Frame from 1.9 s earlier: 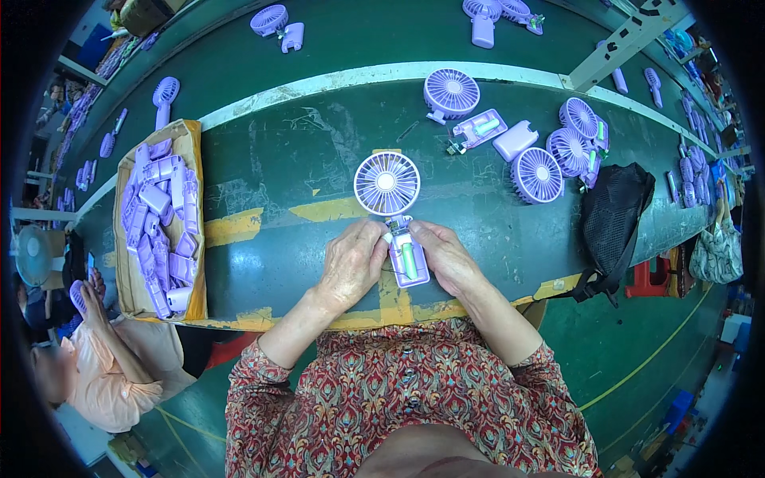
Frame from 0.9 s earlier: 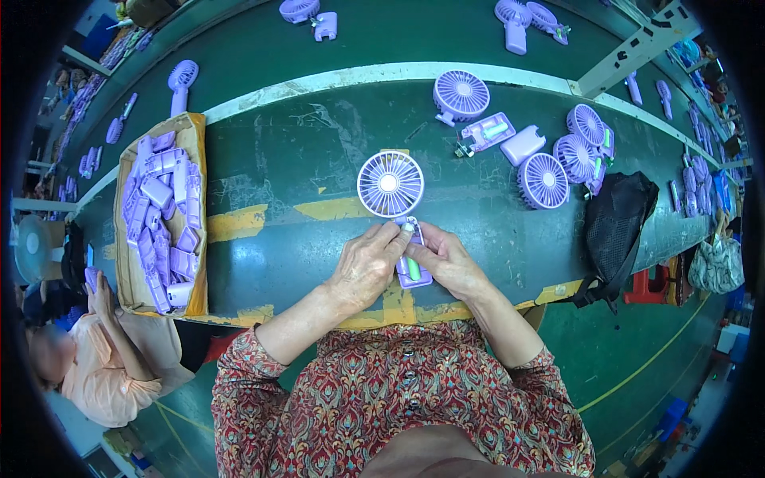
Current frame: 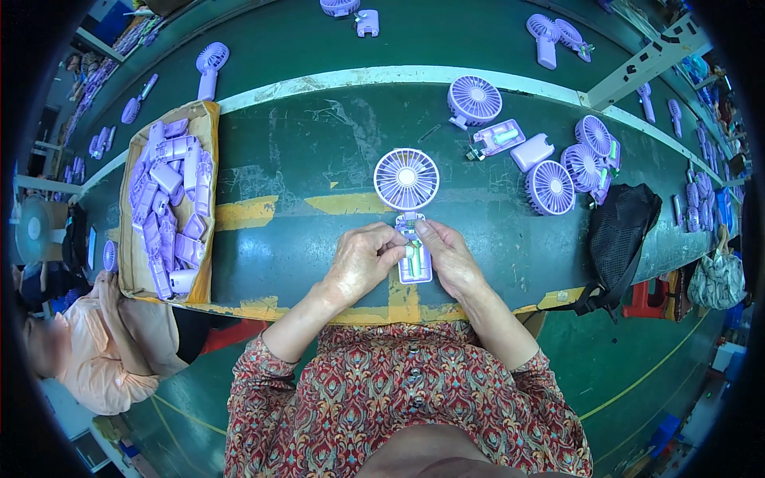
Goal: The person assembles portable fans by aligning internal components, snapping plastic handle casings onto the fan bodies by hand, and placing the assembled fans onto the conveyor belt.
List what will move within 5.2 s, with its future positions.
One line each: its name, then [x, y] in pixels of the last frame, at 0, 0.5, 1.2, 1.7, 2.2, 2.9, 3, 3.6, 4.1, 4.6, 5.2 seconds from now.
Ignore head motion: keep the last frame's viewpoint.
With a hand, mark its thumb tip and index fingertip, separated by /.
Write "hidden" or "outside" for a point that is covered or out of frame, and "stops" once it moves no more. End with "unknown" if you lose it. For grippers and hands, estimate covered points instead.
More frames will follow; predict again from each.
purple handheld fan body: [410, 210] [410, 210] [401, 203] [401, 203] [401, 204] [392, 206] [394, 211] [395, 207] [393, 210] [394, 209] [415, 209]
purple handle cover: hidden hidden [186, 175] [349, 226] [381, 243] [393, 244] [394, 249] [392, 244] [388, 247] [387, 244] [400, 249]
left hand: [401, 252]/[402, 243] [408, 253]/[408, 239] [193, 192]/[184, 186] [345, 245]/[333, 210] [387, 266]/[362, 229] [403, 273]/[374, 232] [406, 276]/[378, 235] [401, 272]/[376, 231] [392, 275]/[371, 231] [393, 276]/[374, 231] [407, 271]/[398, 265]
right hand: [421, 221]/[402, 227] [417, 239]/[409, 223] [402, 236]/[391, 221] [402, 237]/[391, 218] [399, 239]/[392, 217] [401, 249]/[387, 218] [401, 245]/[391, 222] [394, 240]/[390, 216] [395, 241]/[390, 221] [396, 240]/[388, 222] [413, 237]/[401, 217]

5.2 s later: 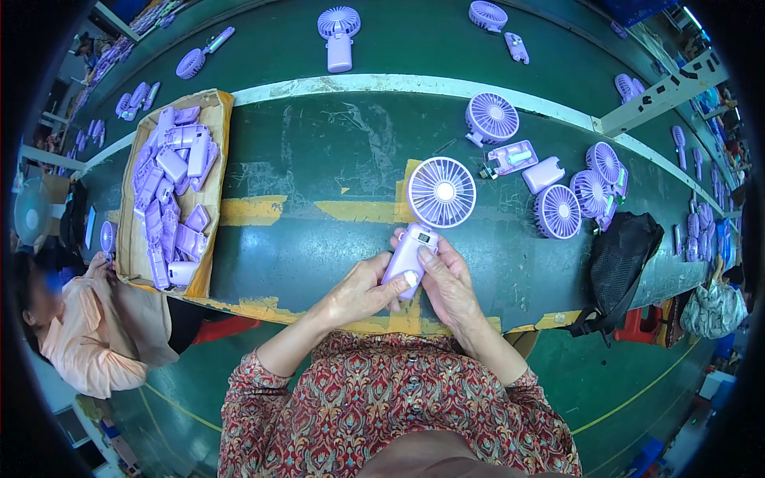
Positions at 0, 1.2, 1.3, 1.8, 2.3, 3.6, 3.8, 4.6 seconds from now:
purple handheld fan body: [429, 222] [293, 25] [306, 27] [348, 24] stops
purple handheld fan body: [496, 26] [496, 26] [496, 26] [540, 30] [545, 48] [408, 249] [432, 277] [453, 285]
purple handle cover: [410, 261] [285, 42] [300, 44] [341, 43] stops
left hand: [413, 283]/[404, 275] [290, 55]/[274, 40] [307, 58]/[289, 41] [388, 90]/[378, 70] [377, 86]/[369, 67] [328, 181]/[339, 159] [341, 213]/[362, 186] [395, 227]/[398, 191]
right hand: [423, 250]/[412, 228] [490, 135]/[529, 123] [484, 138]/[524, 124] [555, 70]/[574, 64] [562, 46]/[556, 50] [416, 272]/[394, 277] [425, 267]/[403, 280] [401, 277]/[394, 256]

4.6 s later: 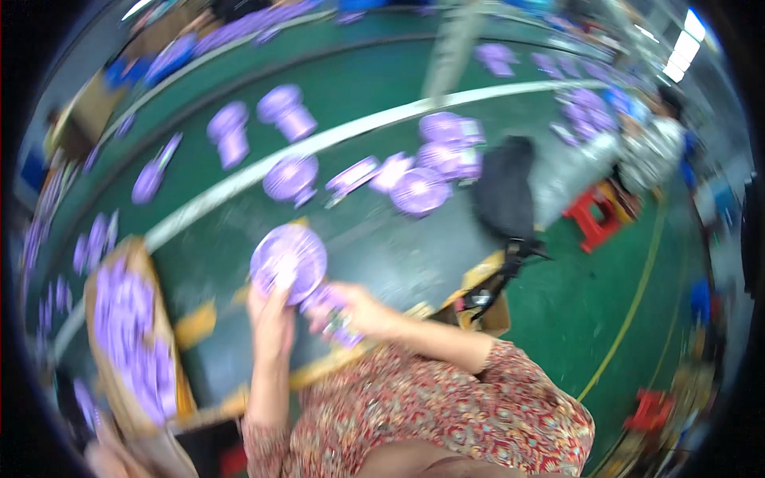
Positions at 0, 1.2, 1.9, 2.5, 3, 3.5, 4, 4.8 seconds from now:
purple handheld fan body: [302, 280] [288, 269] [293, 268] [298, 268] [298, 268] [294, 267] [297, 269] [287, 284]
left hand: [286, 279]/[279, 255] [319, 291]/[317, 278] [307, 303]/[304, 297] [314, 303]/[310, 299] [316, 306]/[314, 293] [321, 314]/[324, 293] [307, 313]/[308, 295] [182, 295]/[182, 282]
right hand: [311, 312]/[303, 302] [323, 289]/[317, 292] [330, 276]/[320, 291] [332, 277]/[322, 290] [332, 281]/[323, 292] [333, 302]/[317, 293] [330, 282]/[319, 295] [329, 281]/[319, 289]

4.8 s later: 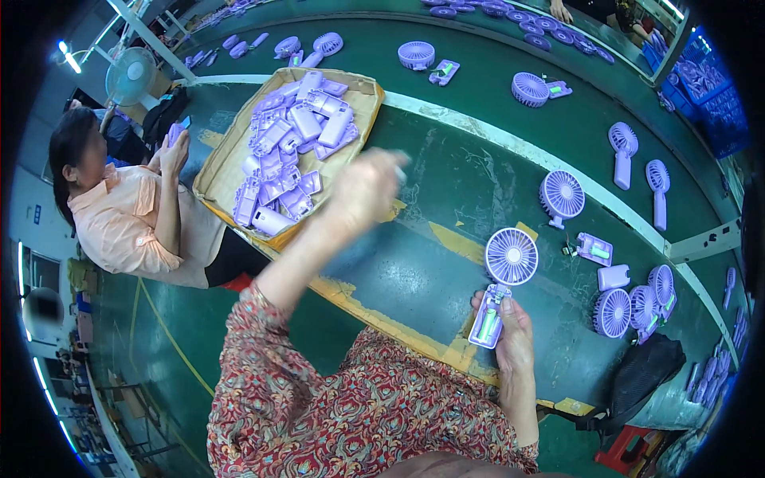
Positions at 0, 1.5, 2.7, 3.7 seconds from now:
purple handheld fan body: [502, 282] [492, 271] [494, 275] [509, 211]
purple handle cover: [336, 127] [478, 303] [482, 306] [480, 228]
left hand: [392, 173]/[403, 163] [466, 330]/[464, 283] [466, 335]/[465, 288] [472, 246]/[472, 225]
right hand: [506, 297]/[490, 291] [489, 311]/[484, 276] [482, 297]/[479, 282] [524, 320]/[544, 300]

